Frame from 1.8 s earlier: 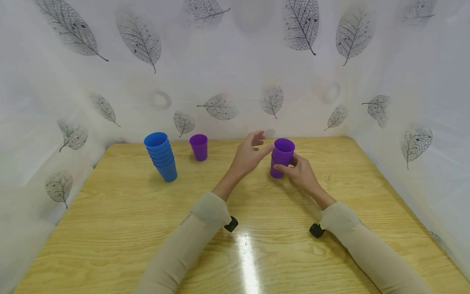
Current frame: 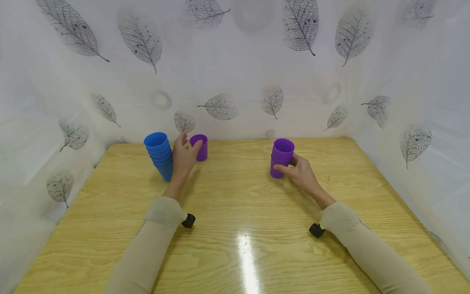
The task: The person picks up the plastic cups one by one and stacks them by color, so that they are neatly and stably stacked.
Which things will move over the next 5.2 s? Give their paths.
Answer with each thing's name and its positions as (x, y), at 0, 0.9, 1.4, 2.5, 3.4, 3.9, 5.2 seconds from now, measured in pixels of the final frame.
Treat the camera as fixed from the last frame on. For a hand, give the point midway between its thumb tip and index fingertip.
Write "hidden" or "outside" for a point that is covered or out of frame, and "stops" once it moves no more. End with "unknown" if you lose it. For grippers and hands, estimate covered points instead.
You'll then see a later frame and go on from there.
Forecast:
single purple plastic cup: (200, 147) (199, 147) (200, 149) (228, 144) (260, 134) (278, 127) (286, 141)
left hand: (192, 136) (196, 140) (199, 141) (228, 136) (262, 125) (280, 117) (287, 132)

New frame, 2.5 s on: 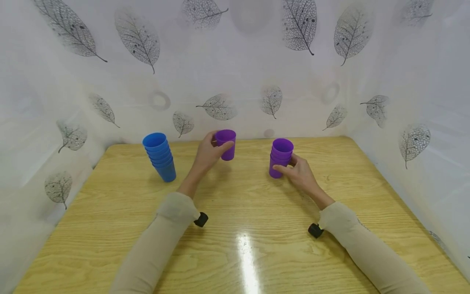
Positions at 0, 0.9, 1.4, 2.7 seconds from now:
single purple plastic cup: (226, 145) (259, 134) (277, 127) (284, 141)
left hand: (227, 136) (261, 125) (278, 117) (286, 132)

